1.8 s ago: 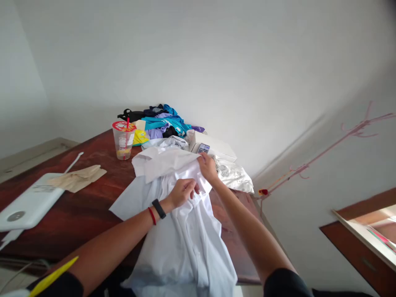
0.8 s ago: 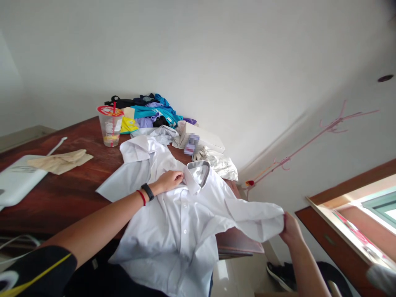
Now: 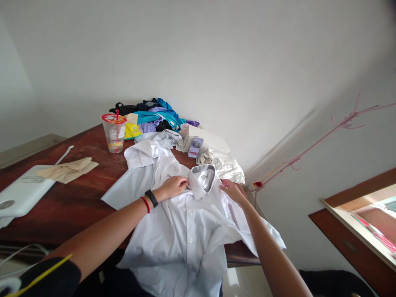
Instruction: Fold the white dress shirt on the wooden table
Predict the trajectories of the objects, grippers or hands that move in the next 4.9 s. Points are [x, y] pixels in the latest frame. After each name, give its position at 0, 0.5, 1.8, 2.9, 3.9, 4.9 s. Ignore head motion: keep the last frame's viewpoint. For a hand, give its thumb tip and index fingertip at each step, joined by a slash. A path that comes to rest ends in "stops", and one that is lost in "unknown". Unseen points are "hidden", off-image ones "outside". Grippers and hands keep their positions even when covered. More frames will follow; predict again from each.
white dress shirt: [189, 227] [188, 227] [209, 242] [209, 259] [197, 236] [197, 236]
left hand: [187, 184]/[188, 187] [188, 181]/[190, 184] [178, 197]/[167, 197] [207, 234]/[201, 222] [196, 189]/[187, 182] [203, 207]/[199, 186]
right hand: [220, 186]/[221, 181] [219, 188]/[221, 192] [270, 213]/[260, 209] [254, 204]/[246, 200] unknown

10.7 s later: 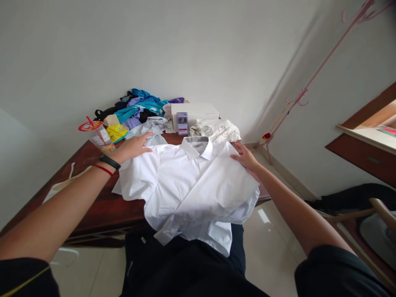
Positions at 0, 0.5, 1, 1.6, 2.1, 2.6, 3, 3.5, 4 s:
white dress shirt: [192, 190] [192, 190] [195, 188] [198, 189] [200, 190] [195, 189] stops
left hand: [151, 151]/[153, 136] [205, 197]/[208, 180] [209, 192]/[210, 179] [231, 156]/[231, 153] [230, 151]/[230, 149] [228, 157]/[227, 146] [222, 191]/[222, 173] stops
right hand: [230, 155]/[234, 144] [247, 183]/[243, 170] [248, 186]/[244, 177] [252, 183]/[260, 189] [256, 179]/[254, 183] [247, 165]/[242, 162] [220, 159]/[222, 151] stops

